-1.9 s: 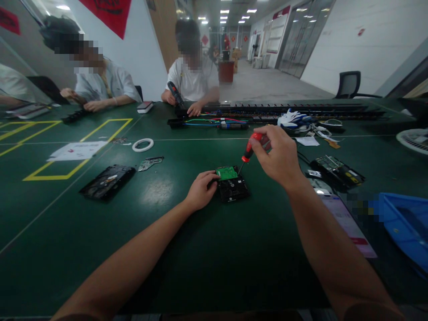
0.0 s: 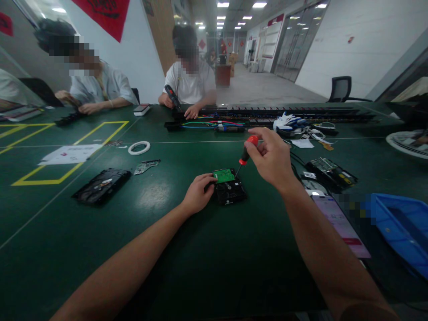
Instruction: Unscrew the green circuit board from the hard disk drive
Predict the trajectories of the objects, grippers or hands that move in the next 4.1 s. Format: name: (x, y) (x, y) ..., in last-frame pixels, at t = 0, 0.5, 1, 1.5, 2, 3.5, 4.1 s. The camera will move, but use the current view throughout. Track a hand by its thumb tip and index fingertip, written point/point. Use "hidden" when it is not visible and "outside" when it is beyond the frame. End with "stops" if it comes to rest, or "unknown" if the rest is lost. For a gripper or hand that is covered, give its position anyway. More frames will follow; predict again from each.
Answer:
right hand: (249, 143)/(248, 132) (247, 140)/(246, 134) (246, 140)/(245, 140) (248, 137)/(249, 142) (247, 140)/(243, 145) stops

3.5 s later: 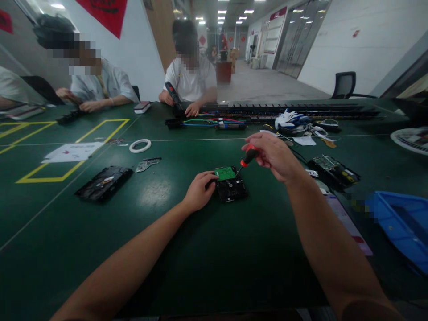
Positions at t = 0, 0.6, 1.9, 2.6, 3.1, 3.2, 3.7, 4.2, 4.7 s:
right hand: (250, 140)/(247, 143) (250, 137)/(246, 144) (249, 136)/(241, 144) (248, 138)/(246, 144) (249, 139)/(245, 142) (250, 138)/(243, 141) (247, 136)/(247, 143) (246, 140)/(249, 150) (250, 131)/(244, 142)

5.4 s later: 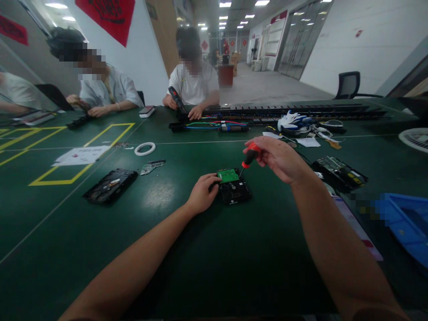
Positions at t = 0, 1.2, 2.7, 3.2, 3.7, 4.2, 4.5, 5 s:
left hand: (216, 185)/(221, 179) (216, 185)/(222, 180) (216, 185)/(222, 179) (216, 185)/(222, 179) (216, 182)/(222, 179) (221, 175)/(223, 179) (221, 177)/(223, 179) (221, 179)/(223, 178)
right hand: (253, 138)/(247, 145) (253, 137)/(246, 144) (252, 138)/(247, 143) (253, 140)/(250, 142) (254, 135)/(247, 145) (256, 134)/(250, 138) (253, 137)/(256, 146) (250, 134)/(244, 141)

